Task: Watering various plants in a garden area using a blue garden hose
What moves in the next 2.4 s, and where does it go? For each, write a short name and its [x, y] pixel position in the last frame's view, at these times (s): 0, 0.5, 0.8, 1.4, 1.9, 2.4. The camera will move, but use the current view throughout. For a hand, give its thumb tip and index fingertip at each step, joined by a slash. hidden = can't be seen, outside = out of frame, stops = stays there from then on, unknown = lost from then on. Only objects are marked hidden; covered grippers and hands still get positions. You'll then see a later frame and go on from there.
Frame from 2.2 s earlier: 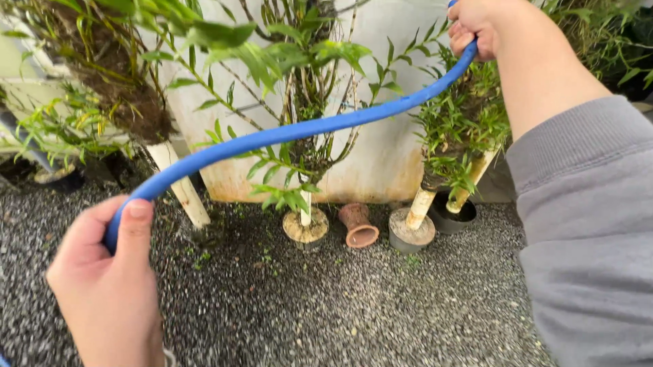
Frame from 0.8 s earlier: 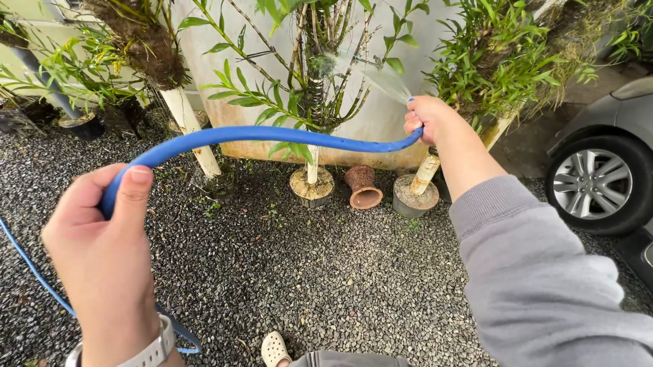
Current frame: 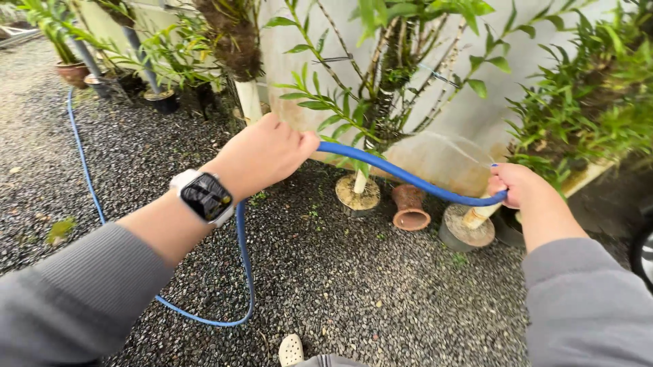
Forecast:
blue garden hose: [377, 162] [377, 119] [388, 74] [372, 31] outside outside
left hand: [298, 148]/[301, 140] [274, 111]/[277, 105] [263, 73]/[245, 77] [206, 59]/[185, 76] [180, 17]/[158, 37] outside/[151, 20]
right hand: [492, 171]/[493, 168] [515, 116]/[517, 119] [586, 8]/outside outside outside outside

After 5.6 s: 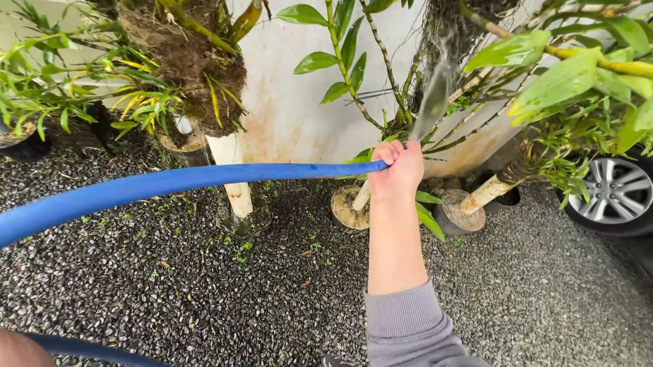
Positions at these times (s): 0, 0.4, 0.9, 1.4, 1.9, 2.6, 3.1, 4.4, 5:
blue garden hose: [204, 176] [234, 218] [336, 247] [337, 218] [317, 224] [293, 211] [301, 215] [287, 248] [213, 248]
right hand: [414, 142]/[407, 143] [433, 166]/[425, 172] [488, 173]/[492, 184] [482, 186]/[485, 186] [473, 182]/[475, 182] [450, 158]/[452, 164] [459, 178]/[457, 177] [445, 216]/[448, 222] [453, 115]/[445, 91]

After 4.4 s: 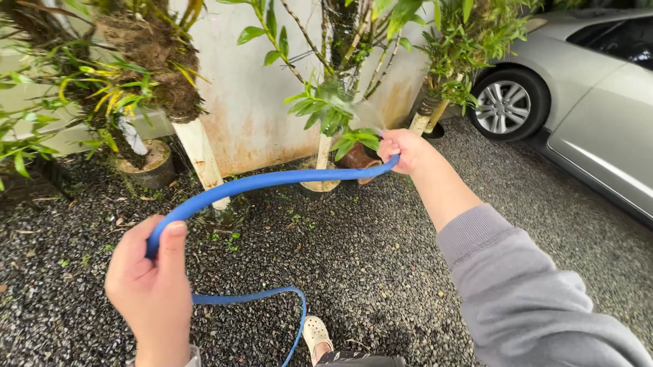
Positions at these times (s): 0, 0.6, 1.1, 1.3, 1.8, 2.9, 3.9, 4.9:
blue garden hose: [265, 179] [209, 166] [192, 152] [219, 154] [254, 160] [292, 155] [279, 169] [274, 224]
left hand: [175, 225]/[167, 221] [63, 272]/[65, 265] [55, 249]/[53, 245] [104, 227]/[93, 225] [160, 217]/[152, 218] [227, 176]/[217, 175] [199, 188]/[191, 186] [184, 248]/[176, 243]
right hand: [381, 135]/[384, 137] [348, 33]/[338, 20] [336, 55]/[330, 58] [358, 91]/[352, 91] [385, 113]/[382, 112] [400, 122]/[402, 126] [391, 145]/[387, 140] [392, 229]/[393, 229]

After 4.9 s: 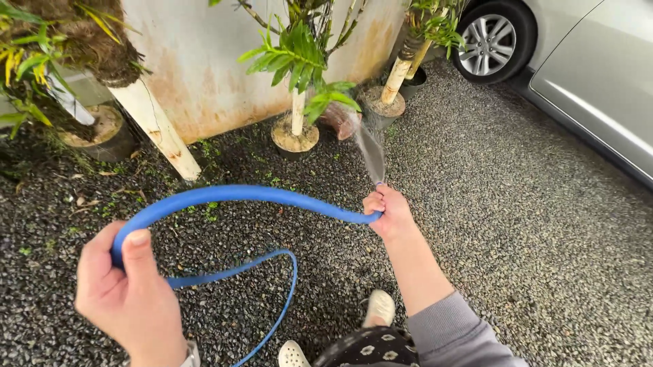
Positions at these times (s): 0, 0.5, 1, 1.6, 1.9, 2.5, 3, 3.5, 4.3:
blue garden hose: [245, 192] [222, 178] [341, 132] [404, 121] [386, 106] [381, 69] [416, 44] outside hidden
left hand: [134, 228]/[125, 224] [94, 209]/[87, 207] [283, 141]/[266, 137] [372, 118]/[355, 115] [337, 98]/[326, 97] [307, 82]/[287, 93] [311, 112]/[290, 121] outside unknown
right hand: [376, 186]/[377, 186] [350, 157]/[348, 150] [426, 142]/[429, 140] [462, 158]/[455, 154] [460, 116]/[454, 111] [474, 20]/[470, 14] outside outside outside

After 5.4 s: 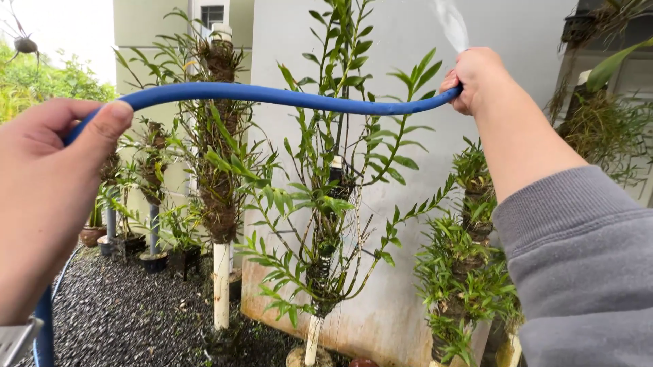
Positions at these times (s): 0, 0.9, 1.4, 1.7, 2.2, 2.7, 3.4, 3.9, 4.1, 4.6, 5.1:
blue garden hose: [265, 95] [256, 83] [327, 83] [302, 104] [335, 178] [329, 313] outside outside outside outside [406, 363]
left hand: [123, 106]/[124, 126] [81, 82]/[77, 100] [88, 65]/[65, 66] [135, 108]/[129, 136] [215, 199]/[212, 219] outside outside outside outside outside outside
right hand: [463, 72]/[459, 65] [446, 82]/[444, 80] [466, 80]/[473, 81] [492, 108]/[491, 104] [503, 158]/[490, 155] [452, 238]/[450, 240] [340, 269]/[327, 250] [390, 273]/[381, 260] [426, 265]/[420, 253] [522, 316]/[523, 310] [555, 317]/[555, 309]

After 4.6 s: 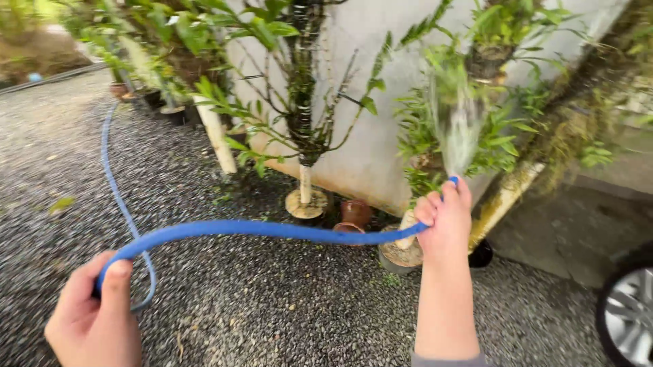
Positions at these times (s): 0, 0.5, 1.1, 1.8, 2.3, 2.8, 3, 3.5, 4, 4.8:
blue garden hose: [260, 228] [296, 203] [351, 104] [341, 95] [348, 105] [346, 111] [343, 115] [341, 118] [332, 113] [268, 171]
left hand: [120, 264]/[110, 253] [195, 203]/[193, 199] [236, 116]/[240, 117] [225, 108]/[230, 112] [230, 115]/[235, 117] [233, 122]/[239, 124] [236, 126]/[241, 130] [234, 129]/[239, 132] [227, 128]/[230, 128] [194, 166]/[191, 163]
right hand: [446, 181]/[451, 176] [480, 185]/[489, 179] [576, 31]/[584, 41] [607, 8]/[591, 4] [629, 21]/[615, 20] [614, 17]/[596, 28] [592, 37]/[580, 22] [550, 46]/[552, 37] [563, 16]/[545, 36] [434, 200]/[439, 195]

